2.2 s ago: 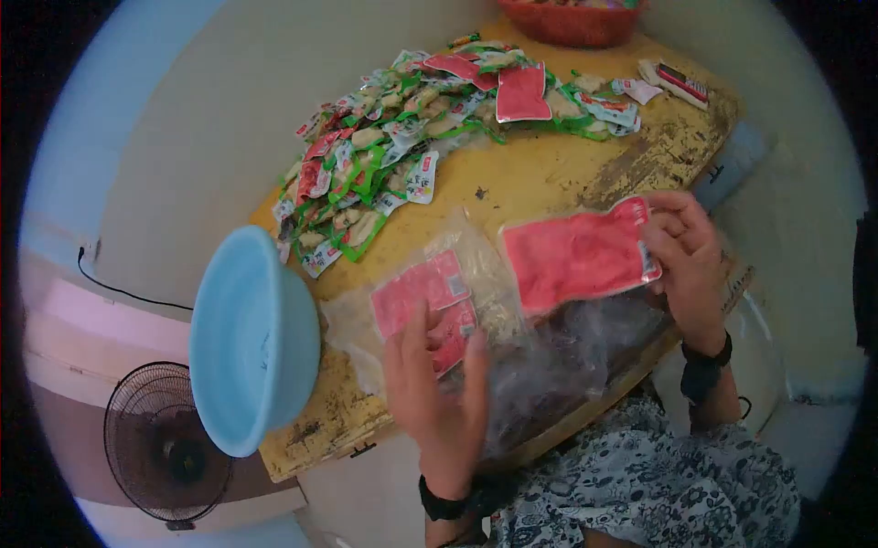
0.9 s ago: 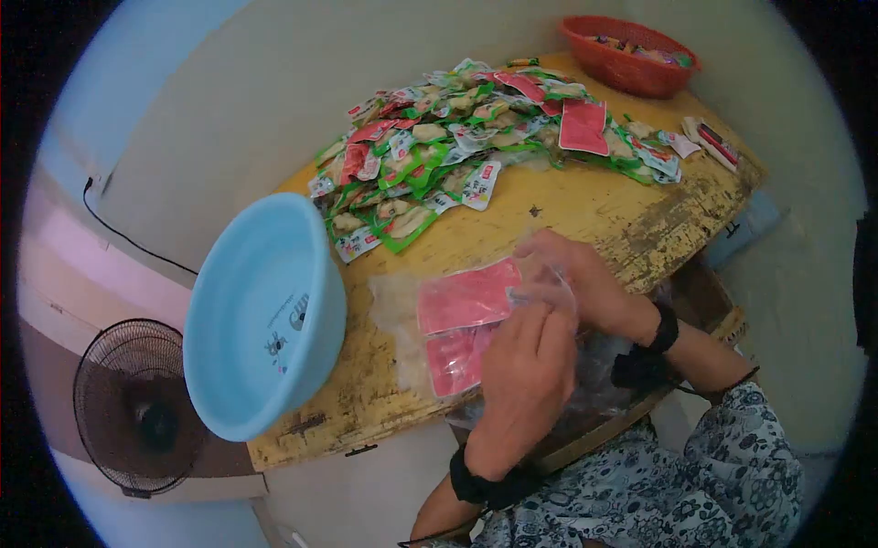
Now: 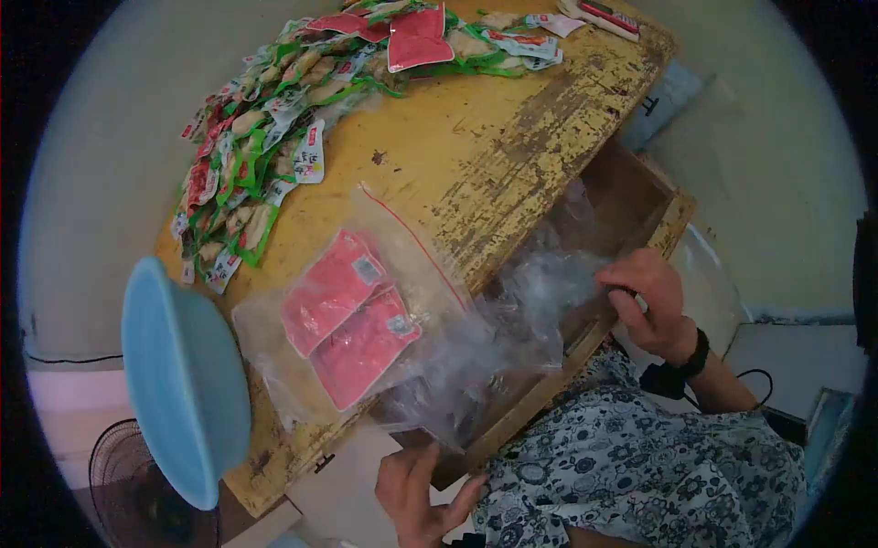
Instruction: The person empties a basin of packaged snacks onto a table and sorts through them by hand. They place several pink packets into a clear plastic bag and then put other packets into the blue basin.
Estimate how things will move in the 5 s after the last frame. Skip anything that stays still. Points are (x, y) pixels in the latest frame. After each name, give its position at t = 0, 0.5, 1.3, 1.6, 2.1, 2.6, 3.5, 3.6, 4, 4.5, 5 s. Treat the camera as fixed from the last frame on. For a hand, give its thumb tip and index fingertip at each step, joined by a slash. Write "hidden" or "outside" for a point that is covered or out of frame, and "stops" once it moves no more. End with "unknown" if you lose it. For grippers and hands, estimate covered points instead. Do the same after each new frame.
wooden table drawer: (573, 356) (570, 347) (494, 305) (494, 305) (494, 305) (494, 305) hidden hidden hidden hidden hidden
left hand: (478, 476)/(439, 446) (470, 460)/(450, 450) (353, 431)/(318, 438) (340, 409)/(317, 403) (328, 394)/(314, 369) (311, 408)/(262, 371) unknown
right hand: (614, 293)/(608, 279) (597, 291)/(596, 283) (567, 190)/(562, 177) (514, 187)/(506, 174) (504, 188)/(501, 173) (524, 231)/(527, 214) (595, 213)/(575, 197) (594, 221)/(575, 206) (589, 228)/(592, 217) (574, 231)/(562, 215) (573, 220)/(566, 207)

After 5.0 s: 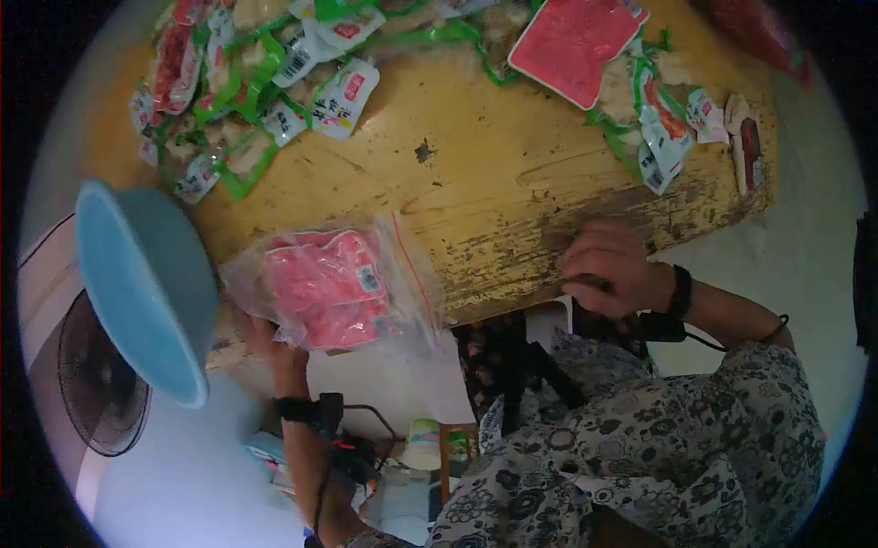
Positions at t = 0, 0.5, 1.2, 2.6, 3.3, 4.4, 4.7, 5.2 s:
clear plastic zip bag: (333, 286) (333, 286) (333, 286) (333, 286) (333, 286) (378, 254) (376, 257) (375, 266)
pink snack packet: (576, 45) (576, 45) (576, 45) (579, 39) (471, 296) (538, 242) (504, 265) (420, 283)
light blue plastic basin: (147, 288) (147, 288) (144, 284) (139, 211) stops
left hand: (296, 307)/(258, 285) (294, 306)/(264, 277) (190, 366)/(215, 338) (259, 374)/(270, 335) (428, 337)/(436, 292) (454, 302)/(428, 295) (461, 287)/(434, 289) (441, 284)/(441, 292)
right hand: (575, 286)/(577, 276) (558, 290)/(572, 283) (578, 234)/(591, 231) (592, 52)/(623, 55) (524, 311)/(525, 264) (590, 253)/(591, 259) (556, 272)/(557, 275) (461, 304)/(465, 305)

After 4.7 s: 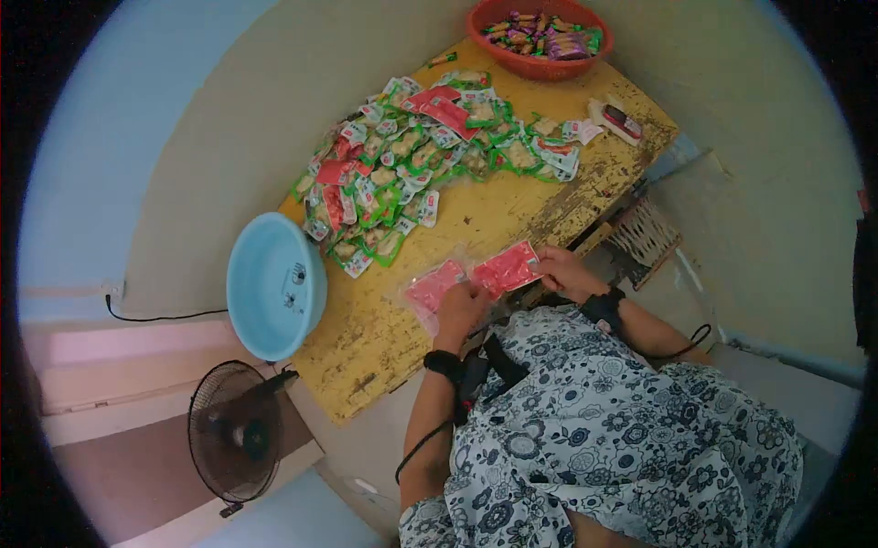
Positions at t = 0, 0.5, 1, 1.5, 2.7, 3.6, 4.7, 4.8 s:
clear plastic zip bag: (442, 290) (445, 291) (452, 298) (432, 303) (441, 328) (441, 328) (426, 306) (425, 312)
pink snack packet: (506, 270) (469, 297) (467, 310) hidden hidden hidden hidden hidden
pink snack packet: (449, 115) (449, 115) (449, 115) (449, 115) (454, 108) (451, 281) (476, 268) (463, 276)
left hand: (490, 288)/(477, 299) (480, 284)/(481, 291) (415, 325)/(393, 320) (410, 321)/(390, 312) (389, 354)/(373, 346) (427, 317)/(414, 309) (469, 295)/(458, 301) (469, 299)/(459, 304)
right hand: (531, 263)/(534, 265) (493, 298)/(495, 299) (497, 279)/(497, 280) (457, 286)/(454, 280) (456, 126)/(442, 115) (482, 264)/(465, 253) (499, 264)/(495, 261) (485, 272)/(480, 267)

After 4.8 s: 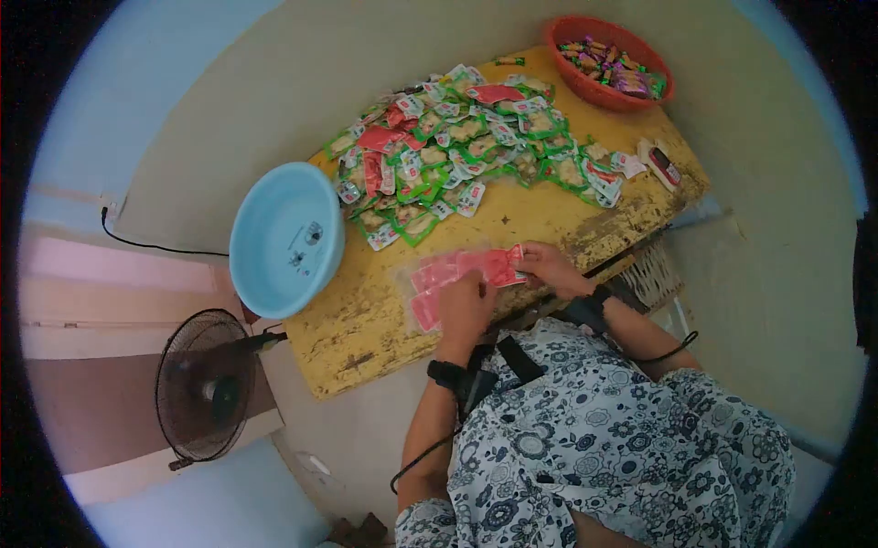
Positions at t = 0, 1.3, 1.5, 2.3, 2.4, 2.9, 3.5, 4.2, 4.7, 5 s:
clear plastic zip bag: (444, 285) (456, 290) (454, 293) (454, 302) (454, 302) (454, 301) (447, 290) (468, 289) (465, 286) (445, 292)
pink snack packet: (497, 95) (497, 95) (501, 70) (517, 91) (526, 151) (546, 278) (498, 283) (479, 307) (478, 301) hidden
left hand: (491, 284)/(480, 288) (483, 301)/(483, 302) (480, 308)/(480, 307) (488, 316)/(487, 313) (489, 316)/(487, 312) (483, 316)/(483, 316) (497, 295)/(488, 297) (470, 312)/(464, 290) (465, 314)/(454, 288) (424, 318)/(386, 293)
right hand: (514, 263)/(508, 259) (532, 110)/(528, 96) (514, 87)/(511, 68) (543, 90)/(528, 79) (561, 139)/(544, 134) (571, 283)/(569, 259) (508, 283)/(501, 265) (523, 270)/(524, 237) (492, 275)/(486, 258) (459, 282)/(439, 272)

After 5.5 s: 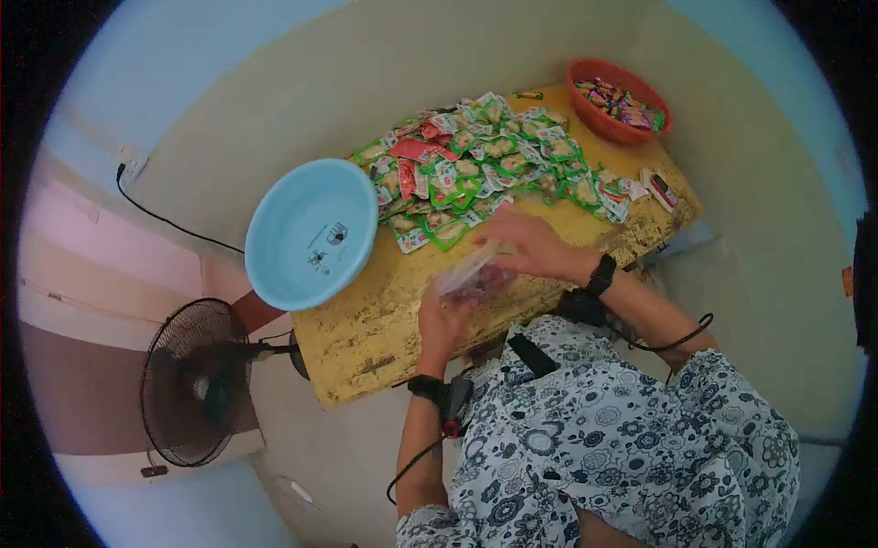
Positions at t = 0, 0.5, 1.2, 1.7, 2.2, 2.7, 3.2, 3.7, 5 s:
clear plastic zip bag: (476, 274) (481, 275) (487, 255) (491, 253) (486, 261) (485, 261) (480, 266) (474, 281) (484, 280)
left hand: (474, 304)/(450, 273) (452, 295)/(449, 278) (431, 275)/(424, 257) (433, 277)/(428, 254) (425, 290)/(416, 292) (414, 290)/(405, 292) (413, 289)/(408, 288) (411, 287)/(406, 292) (446, 289)/(430, 268)
right hand: (497, 258)/(480, 233) (513, 245)/(505, 238) (515, 225)/(517, 216) (521, 216)/(520, 204) (517, 219)/(519, 215) (523, 221)/(527, 218) (512, 233)/(511, 218) (469, 270)/(456, 238) (503, 248)/(503, 241)

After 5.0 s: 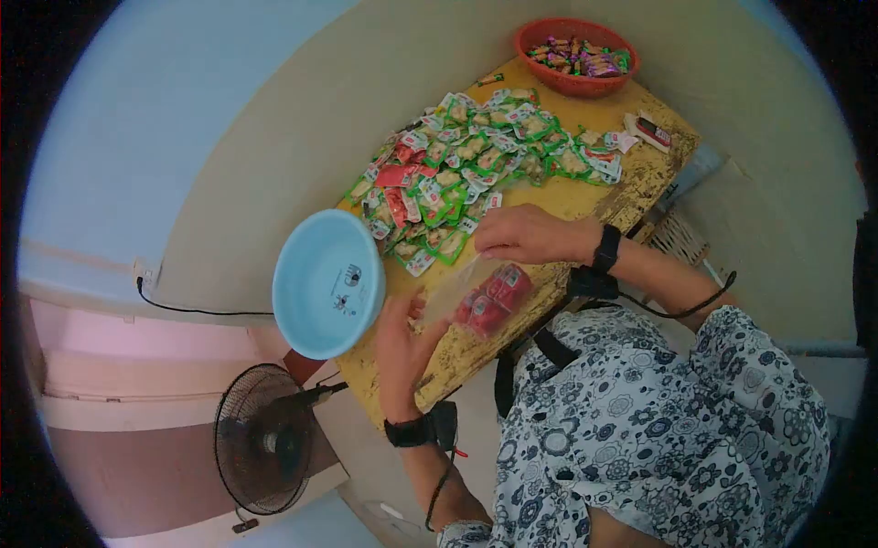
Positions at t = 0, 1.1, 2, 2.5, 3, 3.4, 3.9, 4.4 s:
clear plastic zip bag: (480, 295) (498, 300) (494, 288) (485, 285) (496, 293) (506, 300) (510, 304) (507, 310)
left hand: (445, 315)/(427, 299) (469, 312)/(462, 312) (439, 327)/(434, 324) (428, 313)/(429, 315) (451, 302)/(455, 308) (463, 314)/(466, 314) (470, 318)/(471, 308) (480, 322)/(477, 315)
right hand: (489, 259)/(488, 252) (512, 269)/(515, 257) (529, 241)/(520, 239) (515, 238)/(510, 238) (511, 239)/(515, 244) (522, 261)/(527, 259) stops

